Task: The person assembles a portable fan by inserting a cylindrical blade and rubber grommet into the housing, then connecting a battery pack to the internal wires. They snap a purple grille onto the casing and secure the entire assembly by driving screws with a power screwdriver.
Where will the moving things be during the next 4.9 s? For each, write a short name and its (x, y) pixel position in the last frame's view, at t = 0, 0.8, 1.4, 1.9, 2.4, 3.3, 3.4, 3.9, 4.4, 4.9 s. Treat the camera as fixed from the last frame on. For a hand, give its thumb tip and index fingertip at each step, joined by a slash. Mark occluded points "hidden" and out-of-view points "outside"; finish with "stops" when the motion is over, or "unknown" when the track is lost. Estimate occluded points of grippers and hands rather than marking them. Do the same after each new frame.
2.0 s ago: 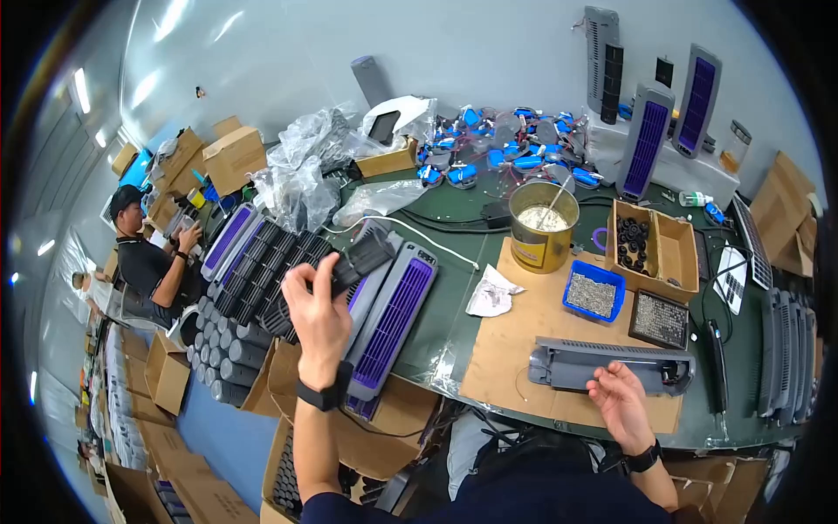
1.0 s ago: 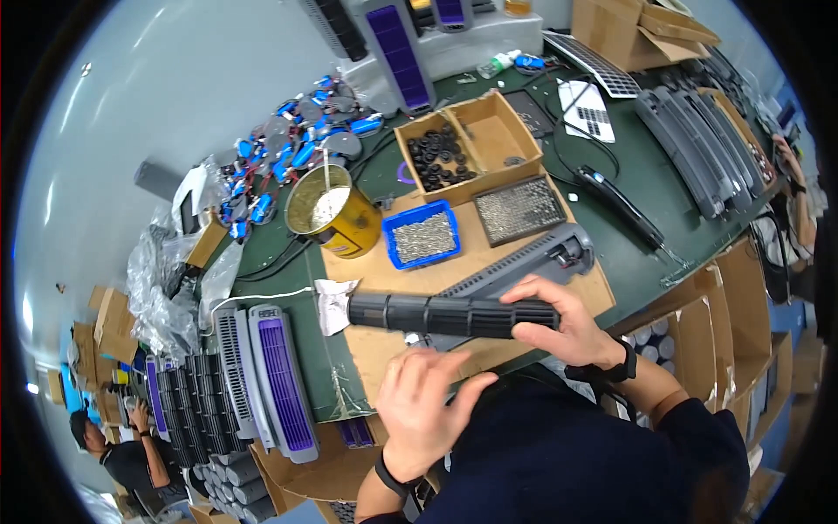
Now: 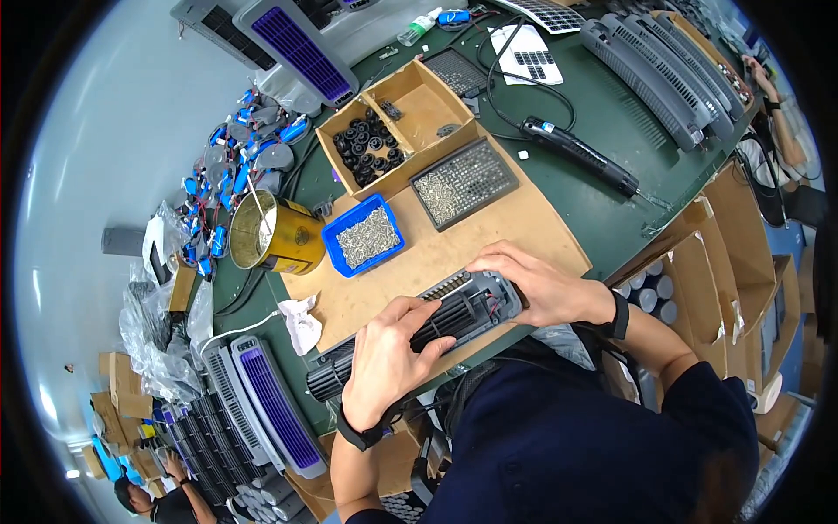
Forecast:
black cylindrical fan blade: (403, 342) (414, 329) (403, 338) (408, 326) (417, 323) stops
gray fan housing: (426, 321) (429, 326) (421, 326) (418, 323) (423, 324) (395, 346) stops
black rubber grommet: hidden hidden hidden hidden hidden hidden hidden hidden (339, 356) (358, 345)
left hand: (450, 343)/(435, 306) (450, 340)/(442, 308) (468, 326)/(468, 302) (325, 337)/(327, 349) (335, 333)/(340, 348) (438, 349)/(419, 344) (449, 349)/(429, 343) (373, 350)/(370, 330) (338, 362)/(329, 346) (362, 354)/(352, 342)
right hand: (504, 323)/(469, 262) (513, 326)/(486, 272) (517, 323)/(494, 268) (488, 254)/(478, 269) (498, 253)/(499, 279) (389, 151)/(384, 146) (390, 155)/(388, 152) (380, 362)/(369, 353) (448, 326)/(437, 292) (455, 326)/(448, 287)

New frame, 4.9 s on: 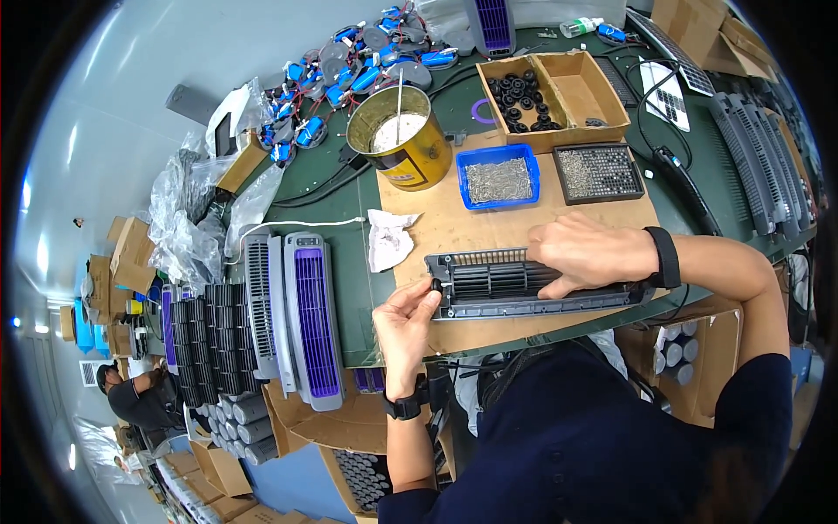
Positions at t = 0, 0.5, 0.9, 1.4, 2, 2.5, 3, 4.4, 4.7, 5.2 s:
black rubber grommet: (436, 284) (441, 288) (444, 289) (443, 288) (447, 291) (452, 295) (457, 290) (448, 292) stops
small gray retaining bracket: hidden hidden hidden hidden hidden hidden hidden (568, 80) (492, 259) (430, 291)
left hand: (437, 295)/(430, 279) (443, 301)/(435, 284) (446, 302)/(440, 288) (444, 302)/(439, 286) (449, 306)/(441, 287) (454, 307)/(444, 288) (456, 299)/(450, 287) (438, 279)/(431, 271) (448, 275)/(464, 285) (428, 302)/(413, 285)
right hand: (554, 297)/(562, 258) (557, 297)/(556, 258) (559, 299)/(553, 262) (558, 297)/(552, 263) (559, 299)/(550, 265) (561, 302)/(551, 267) (560, 299)/(557, 263) (576, 87)/(570, 77) (511, 246)/(499, 235) (550, 312)/(499, 253)

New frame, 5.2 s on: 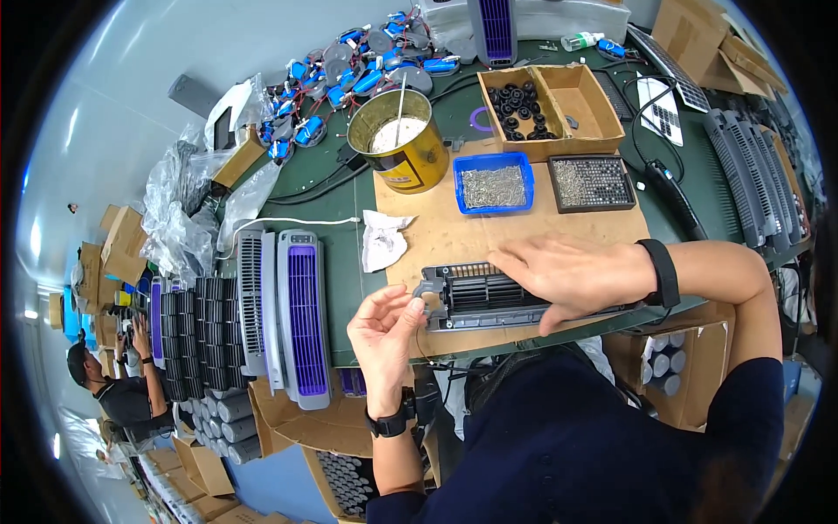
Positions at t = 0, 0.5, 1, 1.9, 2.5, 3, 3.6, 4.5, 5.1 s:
small gray retaining bracket: (424, 290) (445, 296) (441, 298) (480, 281) stops
black power screwdriver: (676, 200) (676, 200) (676, 200) (676, 200) (676, 200) (676, 200) (676, 200) (679, 210) (722, 181)
left hand: (420, 302)/(405, 286) (446, 301)/(439, 287) (435, 294)/(429, 281) (469, 190)/(461, 175) (461, 189)/(465, 183) (443, 277)/(441, 265) (472, 291)/(476, 284) (477, 297)/(459, 243) (494, 279)/(467, 243)
right hand: (541, 316)/(492, 256) (552, 320)/(500, 261) (551, 320)/(502, 262) (502, 181)/(502, 179) (493, 186)/(487, 183) (484, 267)/(475, 267) (484, 262)/(483, 259) (669, 208)/(672, 170) (772, 176)/(694, 101)

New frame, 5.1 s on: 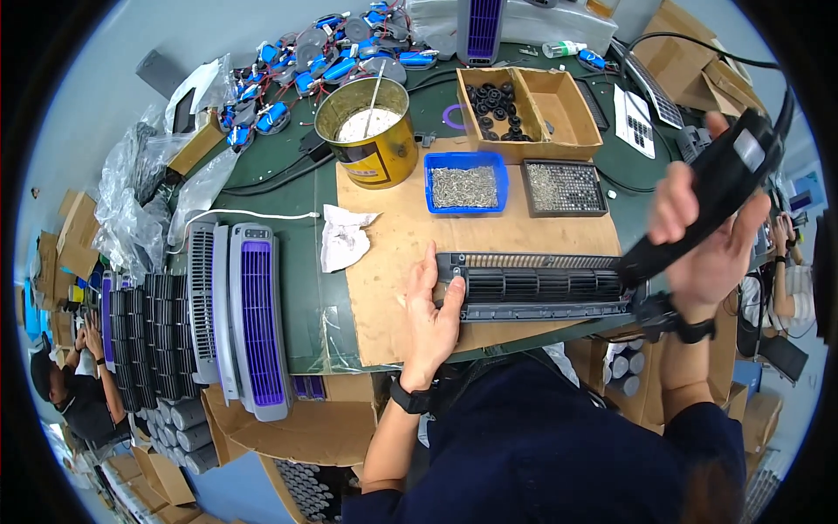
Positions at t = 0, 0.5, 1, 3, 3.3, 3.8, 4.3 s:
black cylindrical fan blade: (542, 286) (542, 286) (542, 286) (542, 286) (542, 286) (542, 286) (548, 263)
gray fan housing: (543, 287) (543, 287) (543, 287) (543, 287) (543, 287) (543, 287) (545, 263)
black power screwdriver: (704, 196) (515, 190) (490, 181) (535, 251) (530, 250) (531, 299) (705, 159)
left hand: (462, 282)/(434, 244) (471, 284)/(442, 247) (473, 293)/(445, 253) (506, 328)/(471, 281) (506, 330)/(474, 282) (505, 336)/(474, 284) (478, 311)/(462, 286)
right hand: (760, 197)/(690, 120) (611, 198)/(488, 149) (560, 197)/(451, 187) (579, 272)/(488, 230) (503, 280)/(493, 235) (456, 322)/(452, 286) (728, 163)/(686, 112)

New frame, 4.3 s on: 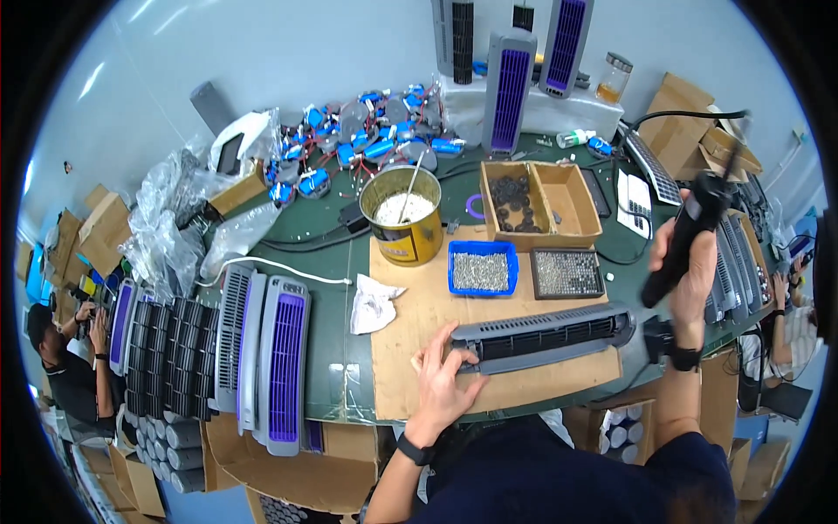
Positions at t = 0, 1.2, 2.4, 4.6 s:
black cylindrical fan blade: (547, 338) (537, 360) (552, 333) (552, 333)
black power screwdriver: (686, 238) (646, 291) stops
blue battery pack on gray base: hidden (310, 187) (509, 375) (502, 364)
left hand: (483, 380)/(470, 356) (327, 193)/(304, 172) (510, 395)/(478, 329) (517, 383)/(492, 335)
right hand: (706, 239)/(672, 197) (596, 335)/(604, 317) (520, 383)/(509, 346) (524, 389)/(527, 383)

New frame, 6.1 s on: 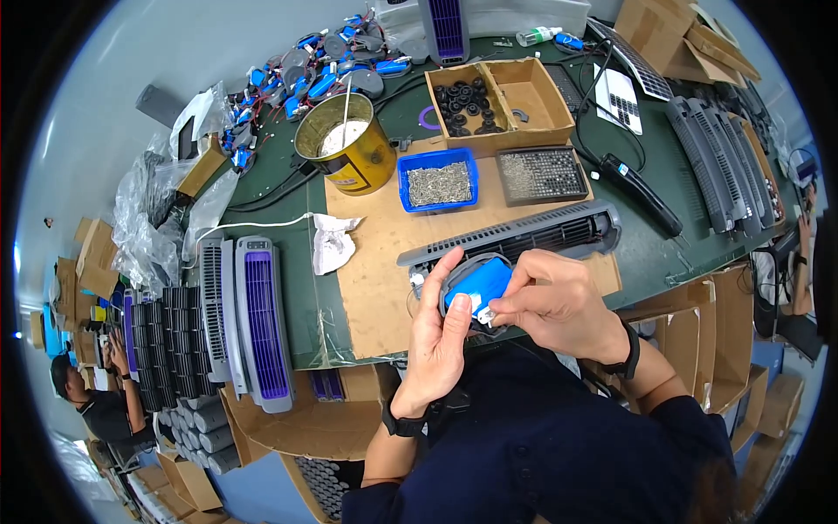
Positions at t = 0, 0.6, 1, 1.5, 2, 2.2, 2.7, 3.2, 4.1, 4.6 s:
black cylindrical fan blade: (530, 242) (530, 242) (535, 239) (540, 235) (526, 265) (521, 275) (521, 276) (528, 282) (540, 296) (540, 292)
gray fan housing: (515, 242) (515, 242) (515, 242) (510, 253) (520, 273) (513, 284) (516, 282) (518, 287) (514, 291) (517, 294)
blue battery pack on gray base: (477, 288) (422, 292) (285, 296) (325, 307) (395, 275) (412, 271) (407, 273) (409, 265) (416, 272) (419, 277)
left hand: (465, 296)/(453, 251) (444, 309)/(399, 248) (314, 295)/(261, 283) (326, 314)/(312, 293) (414, 278)/(380, 266) (428, 276)/(394, 263) (420, 276)/(385, 271) (431, 277)/(408, 240) (384, 263)/(410, 236) (467, 324)/(413, 237)
right hand: (502, 316)/(505, 308) (494, 280)/(510, 290) (350, 319)/(362, 310) (435, 308)/(439, 274) (499, 309)/(473, 261) (441, 276)/(452, 253) (434, 240)/(464, 233) (440, 273)/(431, 267) (449, 288)/(447, 278) (454, 293)/(446, 291)

